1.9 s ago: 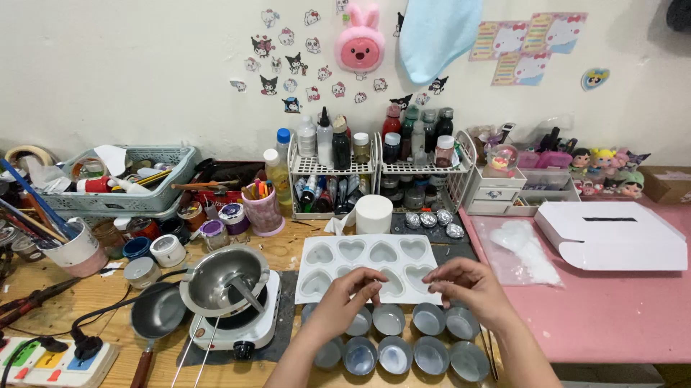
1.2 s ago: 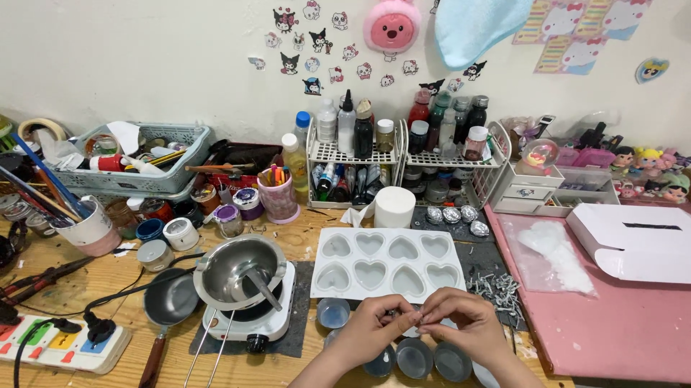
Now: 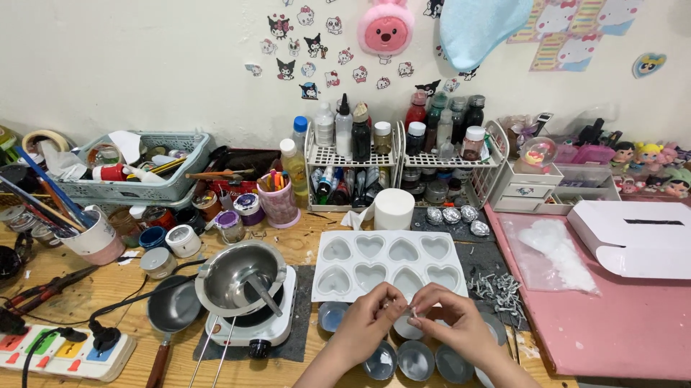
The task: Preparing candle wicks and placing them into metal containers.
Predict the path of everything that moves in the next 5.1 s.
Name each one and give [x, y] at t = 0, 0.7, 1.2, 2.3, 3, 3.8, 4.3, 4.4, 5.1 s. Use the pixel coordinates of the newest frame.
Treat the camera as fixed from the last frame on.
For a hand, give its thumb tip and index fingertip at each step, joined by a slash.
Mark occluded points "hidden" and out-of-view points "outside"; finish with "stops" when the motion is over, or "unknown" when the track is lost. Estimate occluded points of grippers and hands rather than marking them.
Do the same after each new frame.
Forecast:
short candle wick with metal tab: [413, 314] [414, 314] [397, 301] [368, 247] stops
left hand: [404, 304]/[399, 306] [410, 322]/[411, 321] [398, 309]/[395, 299] [341, 259]/[344, 263] [342, 259]/[344, 263] [337, 260]/[348, 258] [380, 309]/[379, 258] [381, 313]/[384, 260] [387, 300]/[382, 301]
right hand: [417, 322]/[418, 314] [424, 323]/[416, 315] [410, 301]/[405, 301] [367, 248]/[370, 244] [367, 248]/[370, 243] [372, 238]/[377, 237] [385, 304]/[380, 290] [389, 308]/[382, 297] [398, 311]/[397, 302]

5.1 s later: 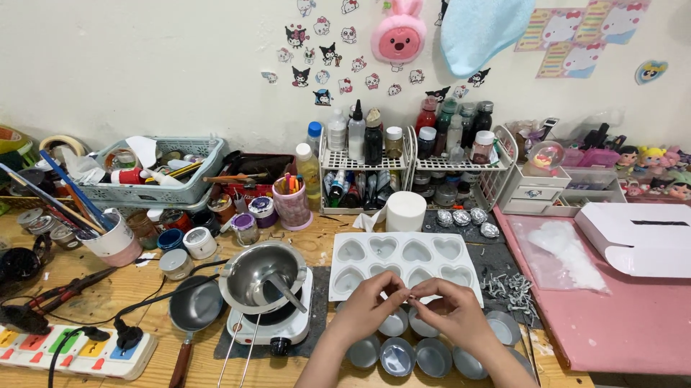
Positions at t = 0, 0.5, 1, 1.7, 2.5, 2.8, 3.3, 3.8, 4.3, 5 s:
short candle wick with metal tab: [409, 296] [413, 306] [430, 305] [418, 285] [413, 287] [404, 280] [386, 274] [383, 275] [383, 275] [384, 282]
left hand: [407, 293]/[401, 295] [408, 295]/[406, 311] [385, 275]/[383, 296] [388, 267]/[406, 267] [406, 286]/[408, 300] [386, 270]/[385, 281] [357, 262]/[352, 275] [359, 262]/[353, 273] [356, 260]/[353, 263] [371, 267]/[372, 270]
right hand: [415, 305]/[414, 297] [418, 313]/[426, 310] [436, 309]/[450, 306] [432, 290]/[426, 280] [421, 294]/[414, 290] [411, 282]/[408, 280] [389, 275]/[392, 270] [386, 277]/[388, 273] [386, 275]/[390, 271] [569, 316]/[576, 311]

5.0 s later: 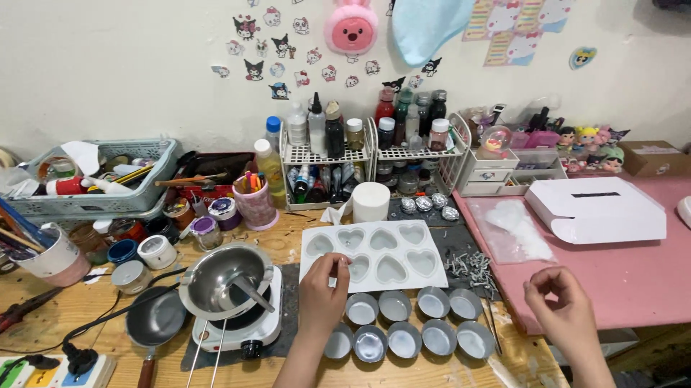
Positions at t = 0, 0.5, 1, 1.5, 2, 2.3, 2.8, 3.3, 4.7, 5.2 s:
metal tweezers: [492, 327] [499, 313] [509, 305] [523, 296] [519, 302] [545, 302] [578, 316] [566, 296] [346, 221] [348, 221]
left hand: [345, 260]/[346, 264] [351, 264]/[352, 267] [352, 264]/[354, 267] [437, 307]/[437, 298] [458, 291]/[457, 289] [458, 292]/[457, 288] [459, 297]/[458, 290] [433, 299]/[429, 289] [316, 247]/[328, 252] [315, 246]/[327, 252]
right hand: [529, 289]/[534, 284] [488, 320]/[504, 324] [506, 314]/[515, 313] [509, 292]/[511, 293] [495, 298]/[499, 290] [513, 294]/[512, 291] [549, 300]/[550, 300] [536, 285]/[539, 276] [350, 229]/[354, 223] [350, 230]/[354, 224]

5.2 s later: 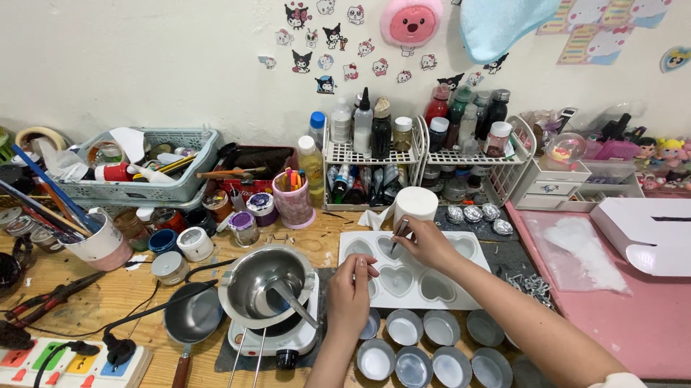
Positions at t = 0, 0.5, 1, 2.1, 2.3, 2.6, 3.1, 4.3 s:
metal tweezers: [399, 233] [397, 230] [398, 229] [397, 230] [397, 232] [401, 229] [394, 231] [415, 241]
right hand: [393, 239]/[397, 232] [391, 236]/[395, 230] [392, 235]/[397, 228] [392, 235]/[395, 229] [392, 239]/[395, 232] [396, 235]/[400, 228] [388, 239]/[390, 233] [410, 247]/[414, 241]

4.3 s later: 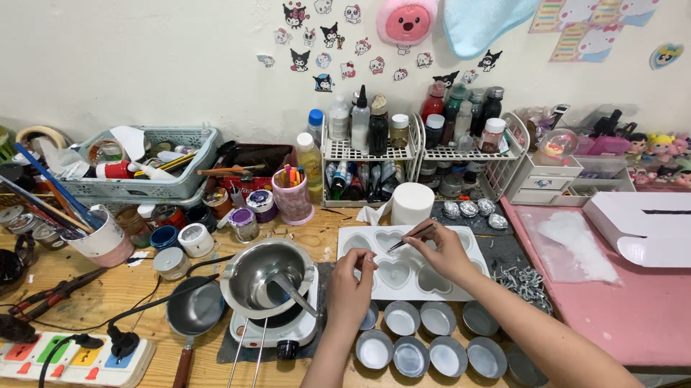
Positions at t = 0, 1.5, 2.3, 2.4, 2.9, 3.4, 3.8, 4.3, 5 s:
metal tweezers: [412, 236] [408, 232] [448, 216] [476, 215] [585, 337] [553, 351] stops
small bunch of candle wicks: hidden hidden hidden hidden hidden hidden [536, 303] [546, 293] [461, 302]
left hand: [370, 255]/[371, 257] [369, 255]/[371, 258] [369, 256]/[371, 258] [369, 256]/[370, 258] [377, 265]/[380, 264] [396, 279]/[397, 278] [399, 283]/[400, 283] [408, 291]/[408, 287] [465, 314]/[458, 307]
right hand: [408, 241]/[412, 235] [403, 237]/[409, 233] [444, 220]/[451, 215] [468, 218]/[473, 213] [585, 343]/[591, 338] [553, 334]/[558, 330] [537, 309]/[540, 303] [548, 297]/[548, 291] [475, 301]/[472, 297]

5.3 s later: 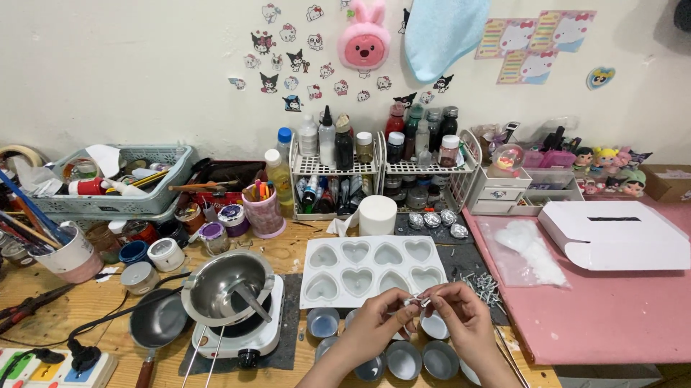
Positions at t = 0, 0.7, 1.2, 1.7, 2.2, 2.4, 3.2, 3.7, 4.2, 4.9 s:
small bunch of candle wicks: [416, 303] [386, 295] [359, 281] [335, 261] [336, 263] [338, 263] [369, 287] [377, 298] [384, 315] [394, 328]
short candle wick with metal tab: hidden [420, 305] [391, 296] [360, 320] [360, 322] [361, 321] [359, 328] [359, 328] hidden hidden
left hand: [416, 312]/[419, 312] [412, 306]/[396, 304] [386, 299]/[372, 291] [340, 264]/[338, 270] [341, 265]/[336, 266] [341, 265]/[336, 267] [369, 293]/[365, 285] [378, 304]/[374, 311] [382, 318]/[383, 333] [383, 322]/[377, 346]
right hand: [437, 300]/[434, 299] [428, 310]/[426, 308] [405, 303]/[402, 298] [369, 322]/[367, 315] [367, 326]/[365, 319] [367, 325]/[365, 318] [379, 295]/[380, 284] [392, 300]/[392, 295] [396, 315]/[403, 310] [403, 328]/[404, 322]

